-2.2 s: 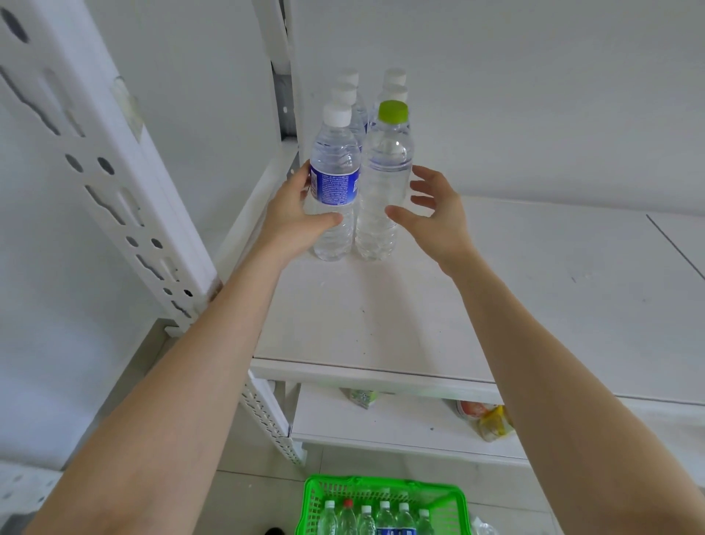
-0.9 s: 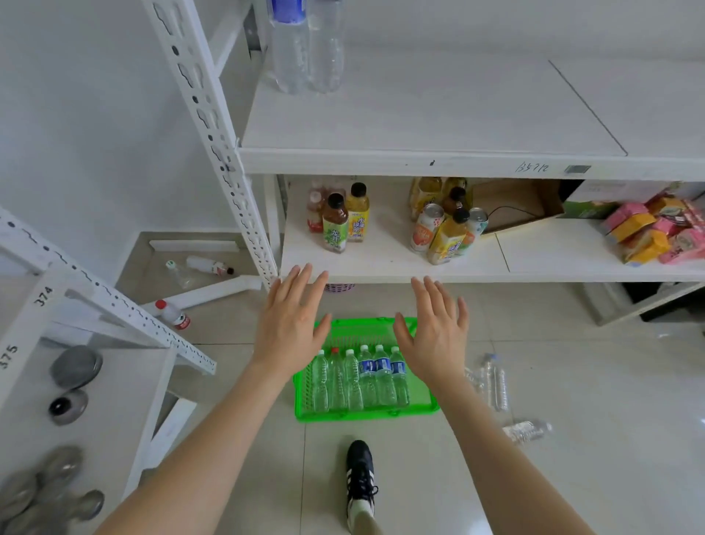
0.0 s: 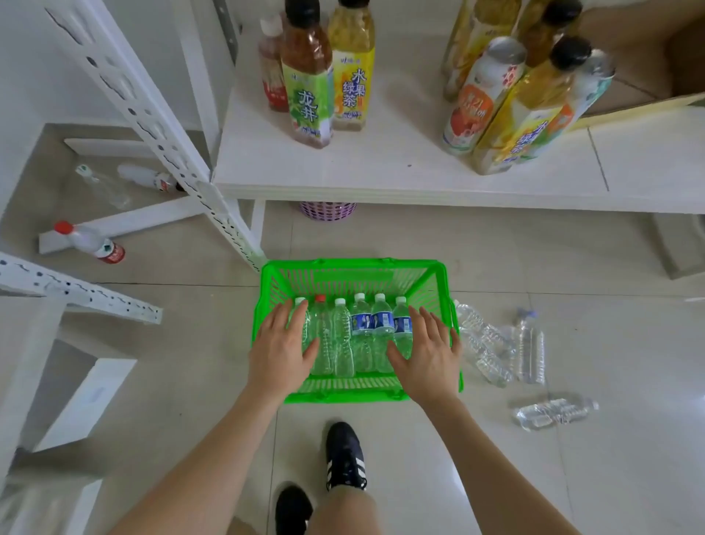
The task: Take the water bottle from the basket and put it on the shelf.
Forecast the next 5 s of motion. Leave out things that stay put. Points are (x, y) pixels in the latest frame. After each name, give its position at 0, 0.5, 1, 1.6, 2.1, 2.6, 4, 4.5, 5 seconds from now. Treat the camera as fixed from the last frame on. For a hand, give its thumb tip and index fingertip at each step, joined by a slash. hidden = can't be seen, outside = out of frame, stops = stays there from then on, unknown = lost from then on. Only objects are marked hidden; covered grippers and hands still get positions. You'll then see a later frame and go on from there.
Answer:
red-capped clear water bottle: (322, 334) (322, 334) (322, 334) (323, 339) (324, 340) (321, 343) (299, 309) (249, 253) outside
blue-label water bottle: (382, 331) (382, 331) (382, 331) (387, 332) (390, 334) (386, 336) (389, 285) (415, 230) hidden
left hand: (316, 339)/(300, 303) (328, 334)/(314, 310) (331, 330)/(313, 318) (330, 330)/(324, 327) (336, 332)/(315, 316) (329, 330)/(314, 321) (308, 295)/(291, 260) (205, 224)/(186, 116) unknown
right hand: (389, 341)/(413, 309) (372, 333)/(392, 313) (372, 330)/(395, 315) (374, 337)/(394, 315) (376, 333)/(395, 316) (378, 332)/(377, 328) (375, 279)/(374, 263) (379, 230)/(391, 165) unknown

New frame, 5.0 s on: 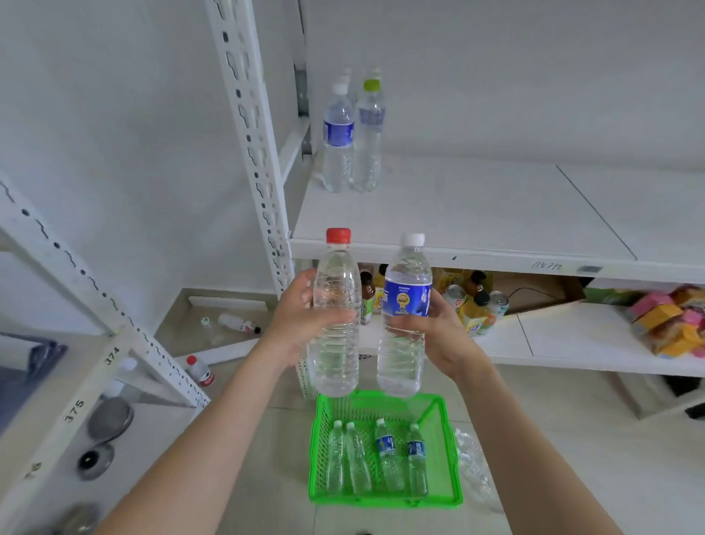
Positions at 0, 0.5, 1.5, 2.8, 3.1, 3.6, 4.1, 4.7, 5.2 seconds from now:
red-capped clear water bottle: (335, 314) (339, 217) (333, 176) (322, 167) stops
blue-label water bottle: (404, 317) (400, 218) (373, 171) (358, 167) stops
left hand: (356, 317)/(333, 275) (362, 207)/(332, 172) (350, 164)/(329, 133) (342, 204)/(327, 175) (350, 251)/(339, 220) (374, 364)/(366, 327) (412, 475)/(400, 431) (403, 474)/(395, 440) (391, 452)/(383, 428)
right hand: (391, 328)/(396, 292) (386, 215)/(395, 189) (359, 171)/(371, 146) (387, 207)/(401, 182) (408, 242)/(421, 215) (437, 365)/(451, 331) (482, 474)/(490, 433) (455, 480)/(465, 448) (419, 461)/(431, 440)

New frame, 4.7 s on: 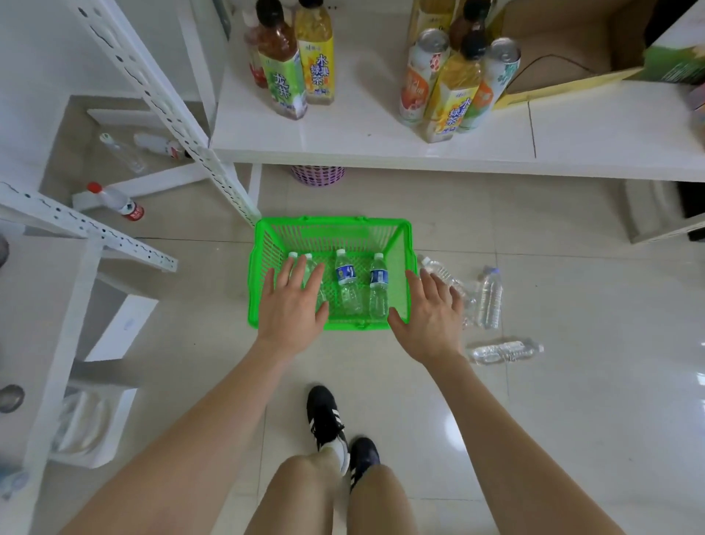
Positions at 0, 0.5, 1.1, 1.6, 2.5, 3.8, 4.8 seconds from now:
blue-label water bottle: (347, 281) (347, 281) (348, 281) (349, 281) (337, 269) (227, 223) outside
blue-label water bottle: (378, 285) (378, 285) (377, 281) (374, 285) (372, 272) (377, 224) outside
left hand: (325, 302)/(318, 264) (338, 280)/(330, 256) (349, 280)/(335, 265) (356, 282)/(345, 274) (344, 269)/(334, 260) (256, 238)/(219, 172) outside
right hand: (392, 307)/(412, 271) (369, 288)/(387, 267) (365, 286)/(384, 273) (363, 286)/(386, 272) (362, 275)/(379, 262) (347, 237)/(396, 174) outside

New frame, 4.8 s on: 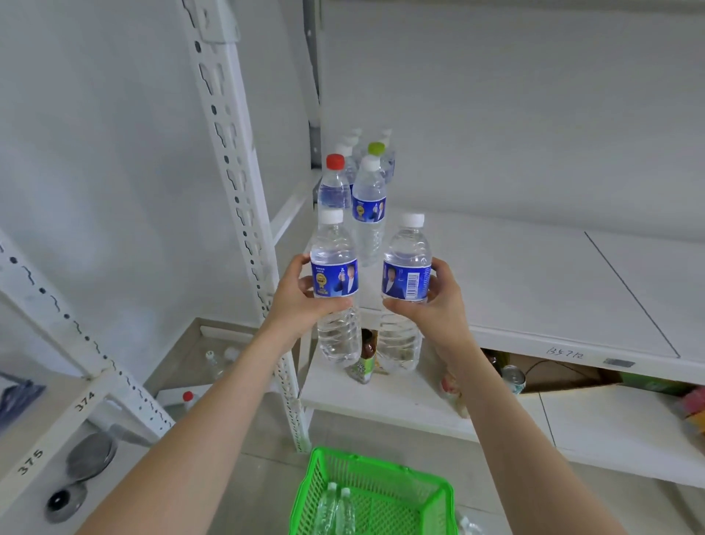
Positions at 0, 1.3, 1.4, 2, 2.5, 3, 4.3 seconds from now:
blue-label water bottle: (336, 289) (339, 253) (341, 252) (347, 251) (346, 247) (336, 238) (336, 238)
blue-label water bottle: (404, 292) (389, 258) (390, 256) (392, 253) (392, 252) (376, 241) (376, 241)
left hand: (354, 303)/(323, 262) (335, 246)/(314, 210) (335, 245)/(315, 209) (338, 245)/(319, 208) (332, 254)/(320, 210) (311, 291)/(307, 253) outside/(298, 498)
right hand: (383, 302)/(414, 261) (349, 248)/(378, 214) (349, 245)/(378, 212) (350, 246)/(378, 209) (352, 247)/(377, 219) (375, 288)/(398, 256) outside/(388, 534)

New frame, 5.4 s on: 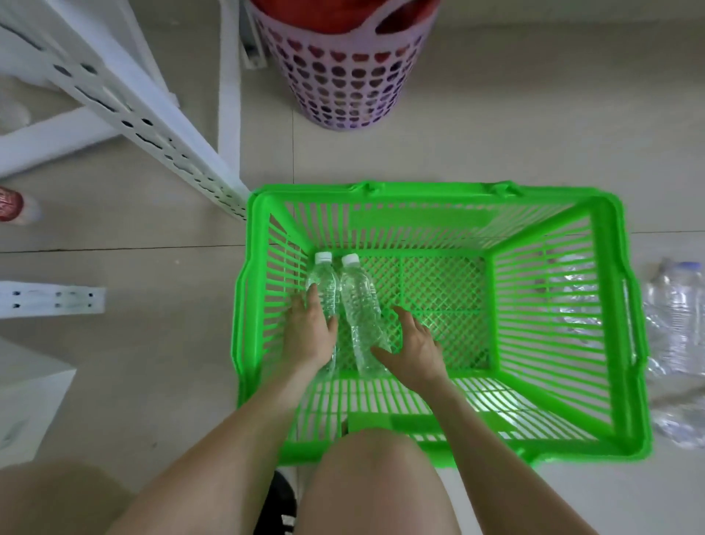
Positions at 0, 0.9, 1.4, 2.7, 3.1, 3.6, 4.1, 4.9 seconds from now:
unlabeled white-capped water bottle: (323, 309) (333, 317) (338, 328) hidden hidden hidden hidden hidden
unlabeled white-capped water bottle: (362, 314) (378, 317) (404, 325) hidden hidden hidden hidden hidden
left hand: (335, 313)/(311, 280) (349, 300)/(316, 273) (358, 307)/(319, 272) unknown
right hand: (370, 346)/(398, 305) (367, 336)/(380, 311) (395, 353)/(408, 312) unknown

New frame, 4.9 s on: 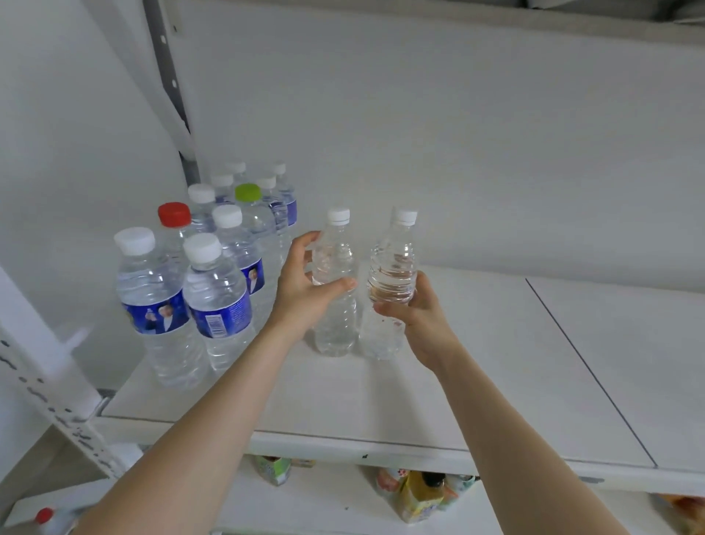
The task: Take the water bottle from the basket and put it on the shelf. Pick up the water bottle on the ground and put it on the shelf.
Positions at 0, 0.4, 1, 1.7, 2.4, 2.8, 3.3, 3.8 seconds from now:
unlabeled white-capped water bottle: (335, 283) (334, 263) (330, 245) (327, 222) stops
unlabeled white-capped water bottle: (391, 285) (386, 266) (375, 251) (365, 226) stops
left hand: (356, 278)/(323, 232) (357, 268)/(328, 221) (347, 282)/(318, 245) (345, 258)/(318, 226) (331, 273)/(313, 249) (348, 345)/(341, 308) (370, 496)/(358, 437) outside
right hand: (374, 312)/(387, 280) (373, 294)/(386, 264) (362, 290)/(374, 262) (355, 264)/(367, 244) (380, 268)/(394, 243) (401, 334)/(415, 297) (444, 498)/(463, 437) outside

